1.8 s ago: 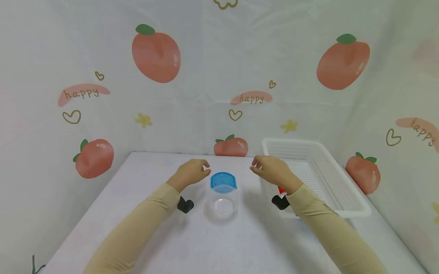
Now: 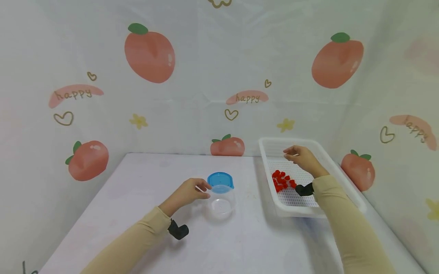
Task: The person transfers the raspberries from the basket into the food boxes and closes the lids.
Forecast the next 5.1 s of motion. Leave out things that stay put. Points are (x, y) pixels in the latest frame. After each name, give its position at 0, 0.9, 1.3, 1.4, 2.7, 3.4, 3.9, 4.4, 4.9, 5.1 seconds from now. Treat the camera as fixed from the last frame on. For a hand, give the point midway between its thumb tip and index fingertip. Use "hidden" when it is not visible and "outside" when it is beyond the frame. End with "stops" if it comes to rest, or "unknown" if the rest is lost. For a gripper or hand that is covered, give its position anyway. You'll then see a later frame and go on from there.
red raspberry: (292, 182) (292, 182) (292, 182) (292, 182) (292, 181) (293, 173) (283, 157) (264, 152) (247, 164) (239, 177)
right hand: (284, 156) (292, 171) (292, 177) (292, 179) (292, 184) (293, 176) (282, 158) (263, 154) (245, 167) (237, 179)

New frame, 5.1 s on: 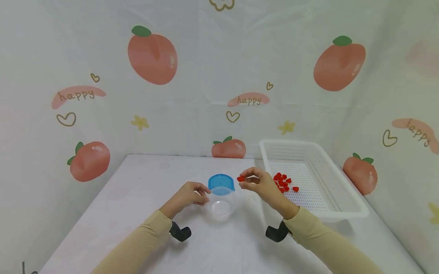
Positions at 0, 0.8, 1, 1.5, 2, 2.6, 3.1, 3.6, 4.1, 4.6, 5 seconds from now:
red raspberry: (241, 179) (232, 193) (231, 195) (230, 196) (230, 196) (214, 206) stops
right hand: (239, 181) (228, 195) (228, 197) (227, 199) (227, 199) (227, 198) (228, 195) (233, 181) (257, 156) (278, 147) (291, 146)

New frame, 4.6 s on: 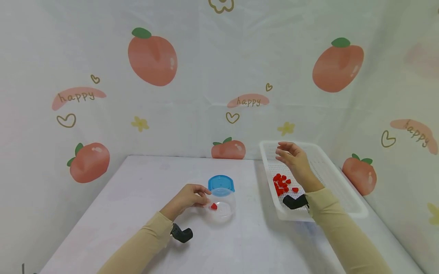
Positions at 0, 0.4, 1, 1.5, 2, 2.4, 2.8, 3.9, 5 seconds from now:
red raspberry: (295, 190) (295, 190) (295, 190) (295, 190) (295, 190) (294, 190) (294, 190) (294, 181) (283, 158)
right hand: (277, 148) (290, 147) (295, 159) (295, 175) (297, 190) (296, 192) (296, 193) (295, 186) (280, 161)

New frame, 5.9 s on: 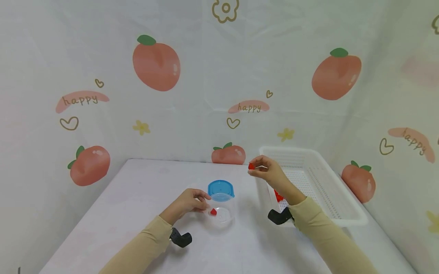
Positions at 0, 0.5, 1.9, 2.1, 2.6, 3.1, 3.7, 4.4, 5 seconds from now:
red raspberry: (251, 166) (234, 188) (221, 212) stops
right hand: (248, 169) (231, 191) (227, 207) (227, 208) (227, 207) (228, 199) (256, 164) (286, 159) (292, 169)

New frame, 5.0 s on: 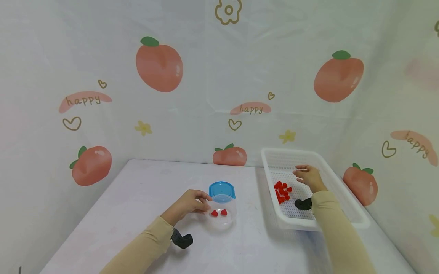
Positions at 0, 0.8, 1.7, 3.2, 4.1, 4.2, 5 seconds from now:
red raspberry: (289, 190) (289, 190) (289, 190) (280, 154) (249, 165) (244, 172) (229, 199)
right hand: (294, 171) (292, 190) (290, 196) (278, 155) (246, 168) (241, 173) (226, 201)

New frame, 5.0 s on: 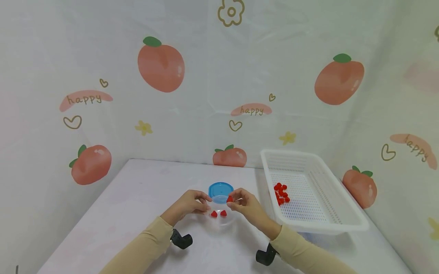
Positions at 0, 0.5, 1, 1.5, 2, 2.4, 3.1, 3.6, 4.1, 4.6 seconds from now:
red raspberry: (230, 199) (228, 204) (227, 205) (227, 206) (222, 209) stops
right hand: (226, 202) (224, 206) (223, 208) (222, 209) (222, 209) (222, 210) (222, 210) (223, 206) (226, 197) (248, 168)

